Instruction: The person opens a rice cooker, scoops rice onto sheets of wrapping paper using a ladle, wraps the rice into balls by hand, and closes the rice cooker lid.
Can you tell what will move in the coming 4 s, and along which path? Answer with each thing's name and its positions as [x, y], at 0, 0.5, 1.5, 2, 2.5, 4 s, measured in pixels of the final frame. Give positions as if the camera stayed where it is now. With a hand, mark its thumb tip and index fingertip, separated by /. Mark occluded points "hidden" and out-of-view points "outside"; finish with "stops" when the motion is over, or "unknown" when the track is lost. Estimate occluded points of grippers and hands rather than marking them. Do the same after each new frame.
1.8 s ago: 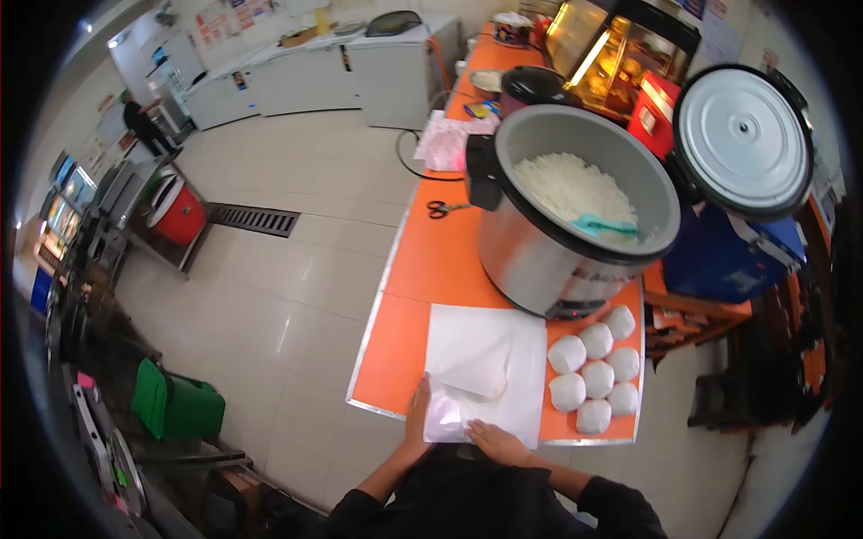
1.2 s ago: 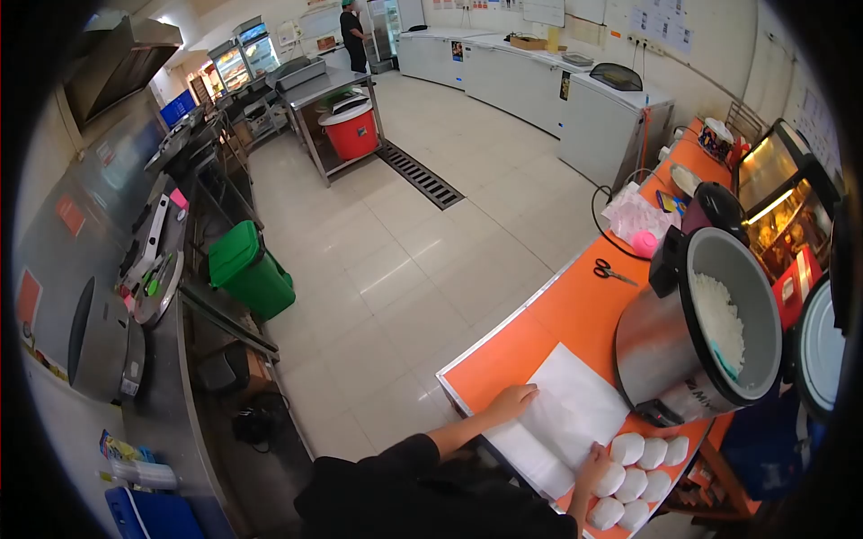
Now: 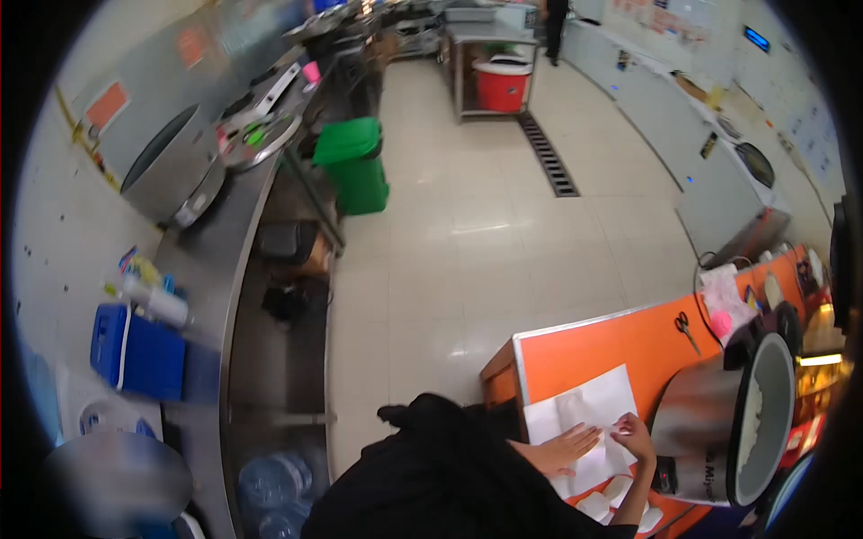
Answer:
white paper-wrapped rice portion: [583, 438] [586, 442] [583, 439] [584, 440] [581, 440] [628, 446]
left hand: [573, 473]/[599, 436] [575, 474]/[599, 439] [580, 450]/[604, 432] [570, 423]/[576, 419] [588, 427]/[597, 432] [612, 438]/[633, 426]
right hand: [611, 436]/[616, 423] [613, 436]/[611, 429] [562, 449]/[595, 442] [575, 468]/[593, 465] [586, 457]/[599, 450] [636, 443]/[646, 441]

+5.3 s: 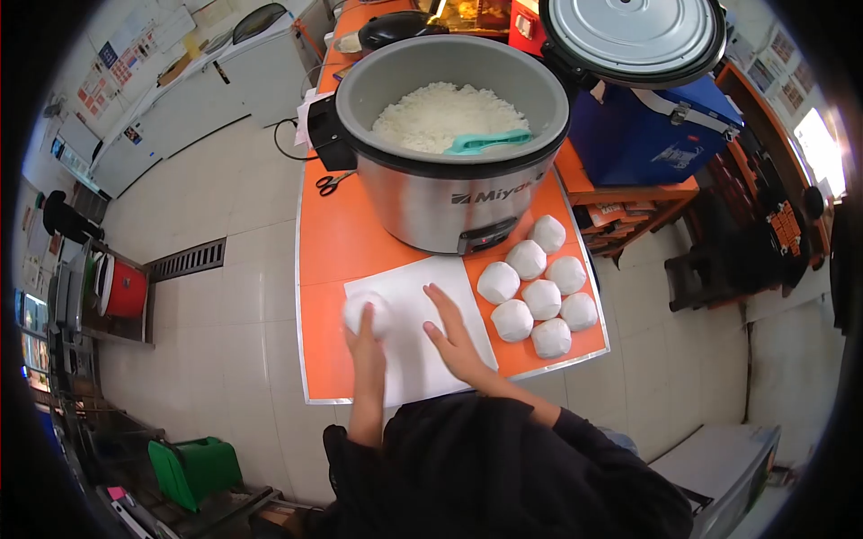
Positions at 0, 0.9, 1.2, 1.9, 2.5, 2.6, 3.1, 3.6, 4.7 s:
white paper-wrapped rice portion: [365, 315] [366, 240] stops
teal rice ladle: [483, 141] [483, 141] [483, 141] [468, 154] [461, 89] [446, 99] [422, 155] [477, 166] [421, 159]
left hand: [365, 306]/[355, 301] [361, 463]/[372, 449] outside/[378, 520] [227, 108]/[240, 77] [315, 120]/[312, 105] [315, 120]/[312, 106] [314, 121]/[312, 109] [314, 120]/[313, 107] [314, 127]/[312, 107]
right hand: [425, 327]/[424, 295] [602, 302]/[599, 287] [597, 278]/[592, 265] [495, 138]/[486, 136] [480, 84]/[481, 86] [468, 93]/[466, 95] [415, 135]/[434, 134] [475, 146]/[499, 155] [443, 150]/[456, 158]

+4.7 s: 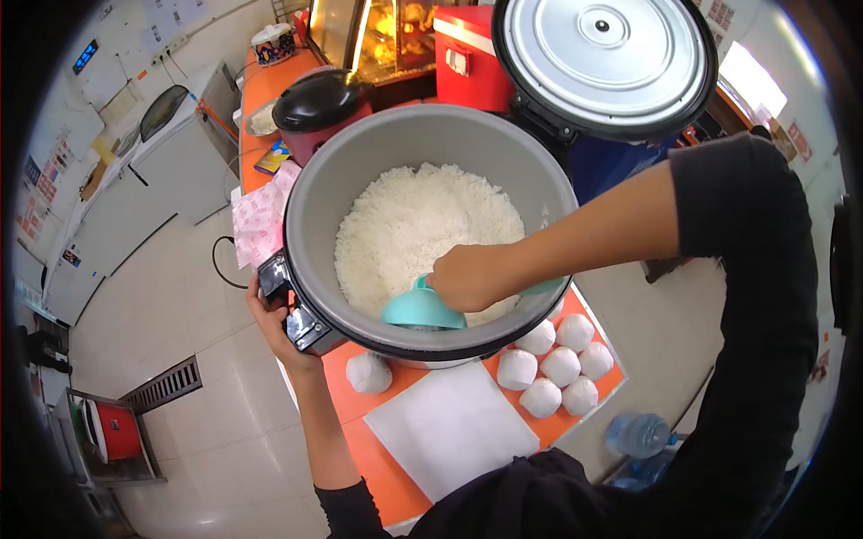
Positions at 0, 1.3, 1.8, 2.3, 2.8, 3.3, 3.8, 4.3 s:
teal rice ladle: [426, 309] [458, 420] [461, 441] [747, 34] [734, 41] [702, 119] [466, 389] [629, 283]
rice cooker lid: [603, 47] [603, 47] [603, 47] [603, 47] [603, 47] [589, 67] [423, 156] [430, 192]
right hand: [451, 294]/[465, 293] [460, 417]/[470, 401] [473, 454]/[474, 427] [741, 46]/[742, 38] [714, 47]/[710, 48] [718, 38]/[726, 21] [519, 330]/[517, 308] [623, 306]/[616, 296]

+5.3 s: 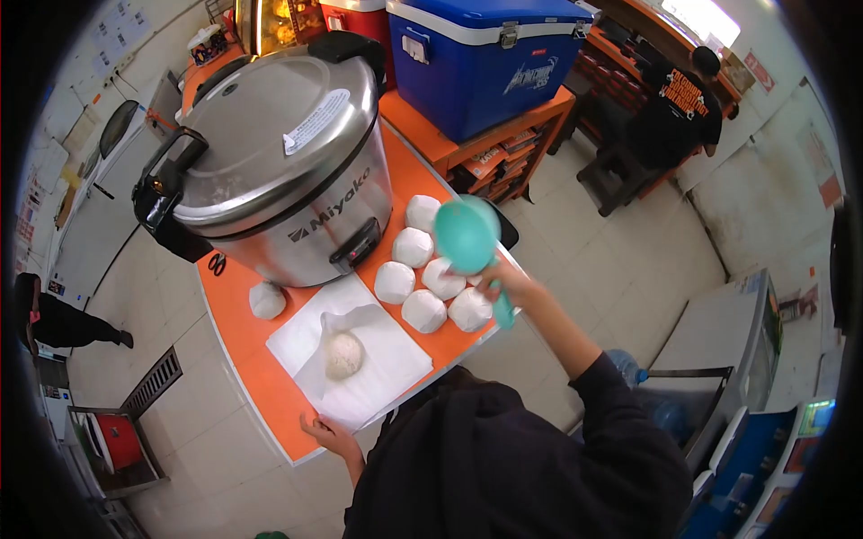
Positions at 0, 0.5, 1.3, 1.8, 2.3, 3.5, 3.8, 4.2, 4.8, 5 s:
teal rice ladle: [472, 243] [481, 290] [252, 367] [244, 368] stops
white wrapping paper sheet: [345, 358] [345, 360] [339, 358] [335, 374] [337, 360] [344, 361] [341, 360] [344, 362] [350, 366] [350, 372]
left hand: [318, 417]/[302, 412] [323, 416]/[300, 411] [351, 437]/[343, 423] [343, 430]/[335, 411] [325, 409]/[326, 390] [307, 387]/[310, 393] [375, 396]/[340, 386] [389, 383]/[342, 373] [379, 392]/[348, 381] [364, 396]/[332, 379]
right hand: [485, 280]/[470, 269] [483, 316]/[474, 308] [262, 379]/[258, 353] [355, 373]/[344, 365] [409, 395]/[394, 377] [388, 336]/[398, 338] [340, 333]/[335, 315] [338, 342]/[328, 330] [359, 387]/[338, 369] [365, 401]/[344, 374]

